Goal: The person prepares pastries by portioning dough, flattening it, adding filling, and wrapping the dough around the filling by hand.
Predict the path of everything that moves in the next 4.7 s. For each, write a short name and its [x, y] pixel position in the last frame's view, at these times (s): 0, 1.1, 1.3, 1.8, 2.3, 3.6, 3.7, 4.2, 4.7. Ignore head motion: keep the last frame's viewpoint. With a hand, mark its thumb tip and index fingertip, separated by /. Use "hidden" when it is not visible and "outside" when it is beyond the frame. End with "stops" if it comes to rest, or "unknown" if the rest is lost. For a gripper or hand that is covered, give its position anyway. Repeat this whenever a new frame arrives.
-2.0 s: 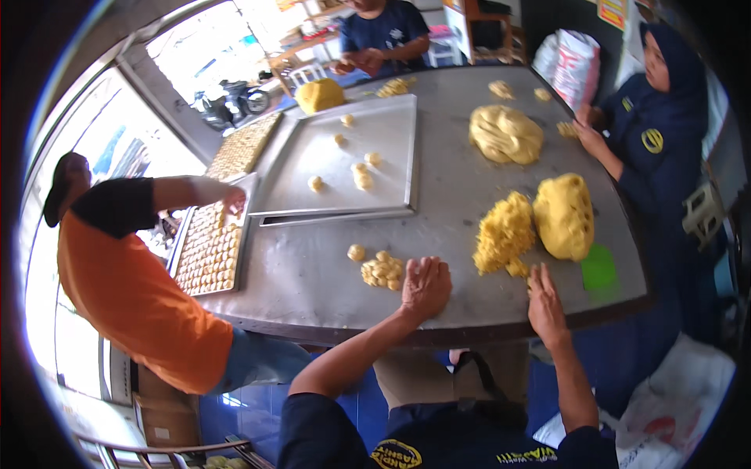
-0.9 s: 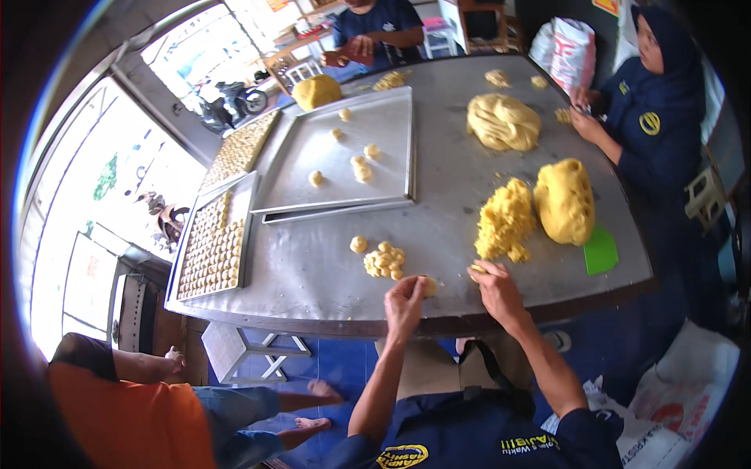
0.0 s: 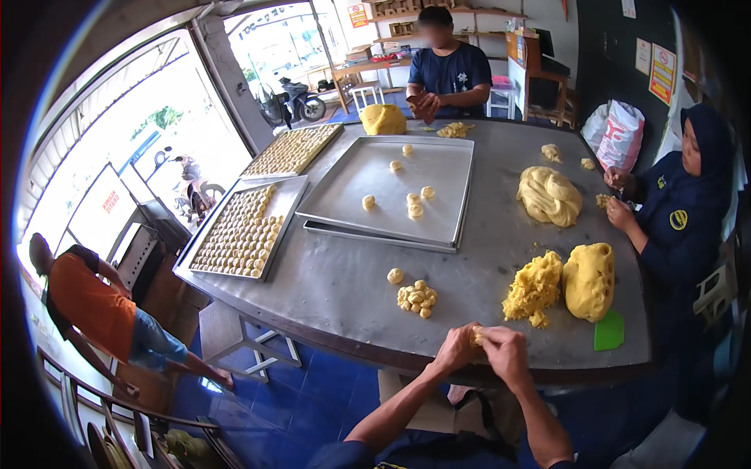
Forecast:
round filled dough ball: [395, 276] [395, 276] [395, 276] [395, 276] [395, 276] [376, 283] [376, 278] hidden hidden
pale dough piece: [475, 337] [469, 320] [463, 325] [456, 332] [448, 340] hidden hidden hidden hidden
left hand: [486, 341]/[481, 331] [469, 308]/[475, 316] [462, 310]/[471, 319] [468, 330]/[465, 326] [463, 296]/[455, 294] [383, 289]/[380, 280] [378, 285]/[371, 278] [394, 239]/[395, 230] [408, 297]/[406, 294]
right hand: [481, 336]/[480, 323] [532, 288]/[536, 276] [536, 311]/[536, 302] [536, 321]/[537, 314] [533, 322]/[534, 313] [541, 318]/[541, 306] [542, 322]/[546, 304] [539, 324]/[543, 309] [549, 335]/[554, 313]

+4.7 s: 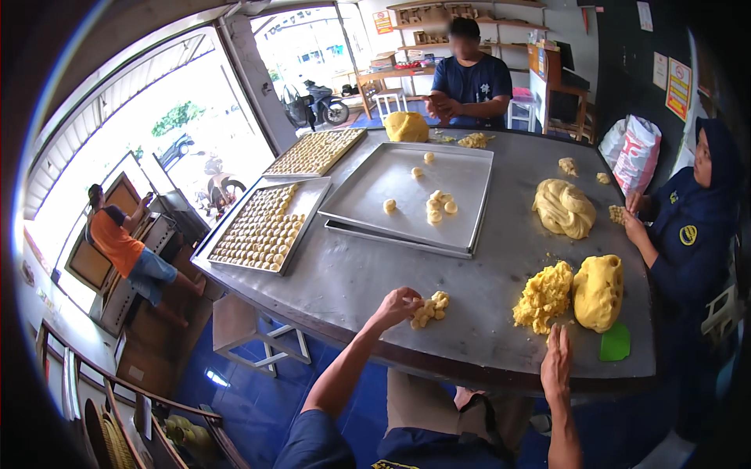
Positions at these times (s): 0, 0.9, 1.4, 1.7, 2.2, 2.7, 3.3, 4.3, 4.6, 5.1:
pale dough piece: hidden hidden hidden hidden hidden [464, 337] [481, 337] hidden hidden [462, 329]
lump of yellow filling: [550, 328] [549, 332] [557, 339] [558, 334] [561, 338] [551, 340] [484, 339] hidden hidden hidden
left hand: [421, 298]/[420, 296] [401, 288]/[402, 282] [431, 324]/[440, 306] [482, 338]/[477, 329] [477, 316]/[476, 305] [466, 327]/[467, 322] [491, 346]/[489, 338] [491, 329]/[491, 331] [485, 329]/[483, 329] [465, 299]/[460, 304]
right hand: [556, 342]/[562, 321] [549, 333]/[555, 319] [558, 347]/[562, 328] [560, 338]/[559, 328] [561, 360]/[561, 338] [555, 354]/[551, 335] [490, 346]/[488, 335] [532, 323]/[549, 308] [548, 326]/[548, 318] [549, 329]/[560, 299]

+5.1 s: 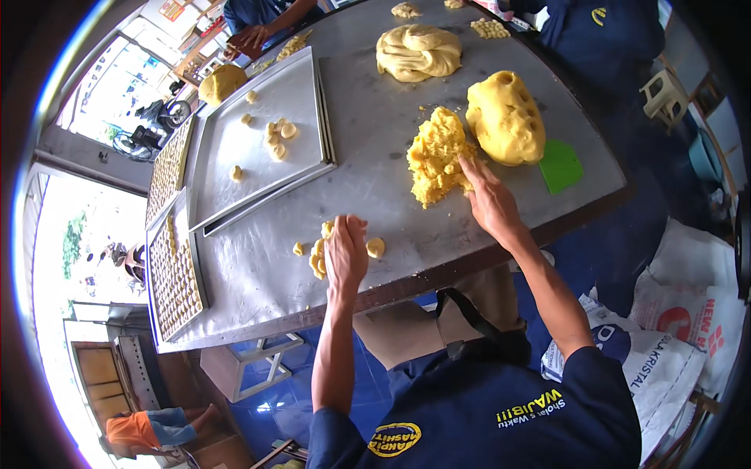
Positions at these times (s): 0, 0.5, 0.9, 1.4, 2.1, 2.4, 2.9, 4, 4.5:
pale dough piece: [375, 247] [388, 259] [243, 137] stops
small pale dough piece: [298, 249] [298, 249] hidden hidden [390, 254] [389, 252] [388, 249] [414, 241] hidden
lump of yellow filling: [467, 185] [485, 192] [472, 185] [475, 193] [482, 177] hidden hidden [416, 237] hidden
left hand: [356, 217]/[357, 222] [385, 264]/[380, 244] [300, 255]/[301, 244] [404, 239]/[390, 232] [395, 205]/[377, 192] [390, 215]/[381, 210] [383, 249]/[376, 240] [420, 243]/[407, 227] [427, 242]/[418, 235]
right hand: [474, 190]/[466, 153] [483, 200]/[482, 178] [475, 192]/[473, 175] [480, 204]/[474, 181] [483, 182]/[475, 166] [488, 198]/[478, 179] [488, 186]/[478, 175] [415, 241]/[406, 232] [415, 240]/[400, 212]

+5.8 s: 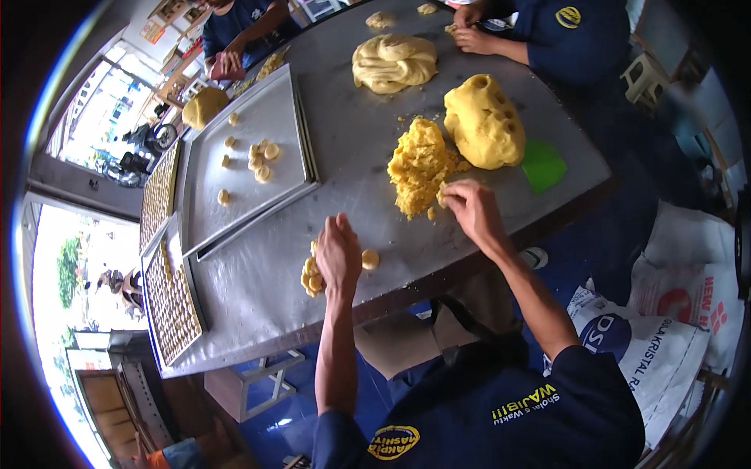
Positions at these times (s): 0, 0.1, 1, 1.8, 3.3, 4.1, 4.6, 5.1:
small pale dough piece: [370, 259] [369, 261] [287, 152] stops
pale dough piece: hidden hidden hidden [273, 260] [329, 265] [353, 258] [367, 254] [409, 227]
lump of yellow filling: [444, 193] [434, 193] [446, 199] [456, 194] [459, 190] [463, 192] hidden hidden
left hand: [345, 217]/[346, 229] [354, 211]/[347, 217] [315, 246]/[298, 247] [261, 257]/[269, 253] [336, 267]/[328, 251] [377, 226]/[362, 215] [366, 258]/[358, 250] [396, 228]/[398, 219]
right hand: [445, 197]/[446, 189] [436, 192]/[438, 186] [447, 212]/[439, 198] [461, 199]/[453, 171] [460, 192]/[450, 174] [472, 195]/[458, 175] [476, 212]/[463, 190] [418, 232]/[407, 214]

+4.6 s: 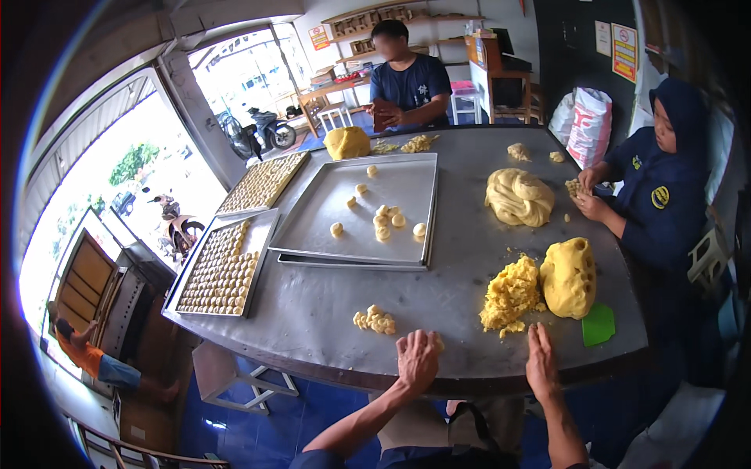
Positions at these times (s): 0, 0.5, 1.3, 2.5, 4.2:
pale dough piece: [439, 342] [487, 336] [464, 352] [456, 342] hidden
left hand: [436, 345]/[434, 335] [477, 333]/[479, 327] [473, 352]/[468, 342] [460, 336]/[460, 338] [366, 305]/[370, 306]
right hand: [537, 347]/[535, 326] [492, 343]/[492, 326] [467, 349]/[468, 318] [514, 326]/[520, 323] [521, 338]/[519, 324]

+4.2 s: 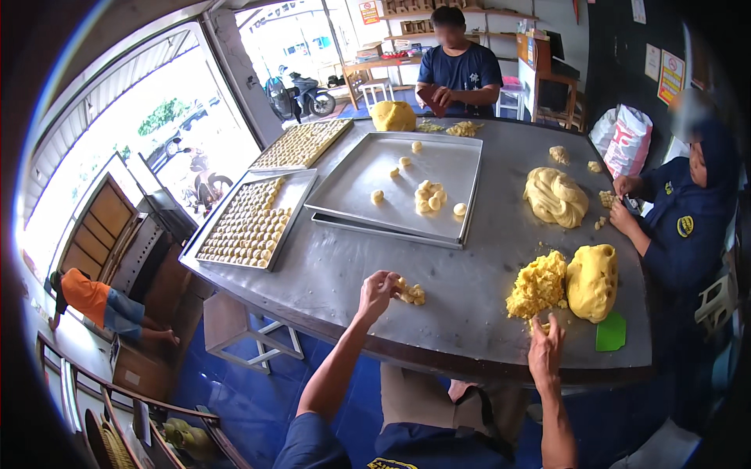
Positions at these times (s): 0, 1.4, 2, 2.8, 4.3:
pale dough piece: [393, 286] hidden [451, 328] [444, 320] [441, 321]
lump of yellow filling: [544, 328] hidden [520, 327] stops
left hand: [395, 274]/[398, 276] [469, 307]/[467, 297] [447, 319]/[443, 316] [447, 313]/[447, 304] [444, 315]/[443, 308]
right hand: [537, 331]/[538, 316] [562, 327]/[557, 317] [521, 341]/[515, 323] [523, 335]/[523, 320] [521, 335]/[522, 322]

